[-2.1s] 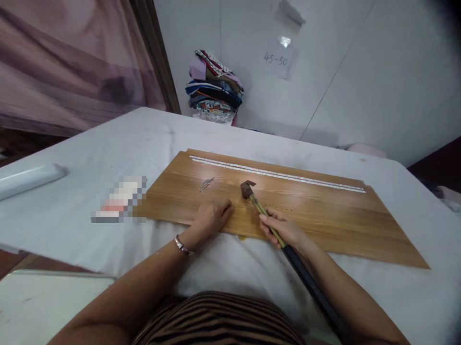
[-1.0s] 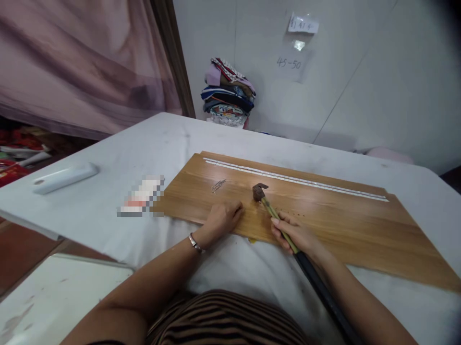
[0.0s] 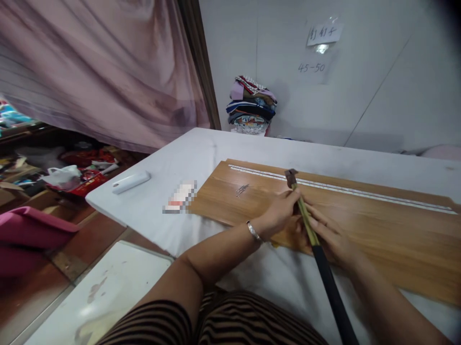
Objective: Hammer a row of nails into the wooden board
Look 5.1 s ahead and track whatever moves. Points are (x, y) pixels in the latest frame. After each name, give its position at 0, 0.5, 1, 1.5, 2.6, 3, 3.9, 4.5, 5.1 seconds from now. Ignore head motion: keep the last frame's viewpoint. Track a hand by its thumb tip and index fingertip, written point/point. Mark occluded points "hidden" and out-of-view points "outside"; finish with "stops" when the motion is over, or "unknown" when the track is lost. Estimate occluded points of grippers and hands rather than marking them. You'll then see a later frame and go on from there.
claw hammer with black grip: (316, 247) (230, 228) (231, 235) (230, 230) stops
left hand: (301, 185)/(304, 199) (268, 182)/(269, 196) (270, 198)/(269, 211) (269, 196)/(268, 209) (270, 197)/(267, 210) stops
right hand: (305, 220)/(295, 206) (361, 202)/(359, 196) (362, 210)/(359, 209) stops

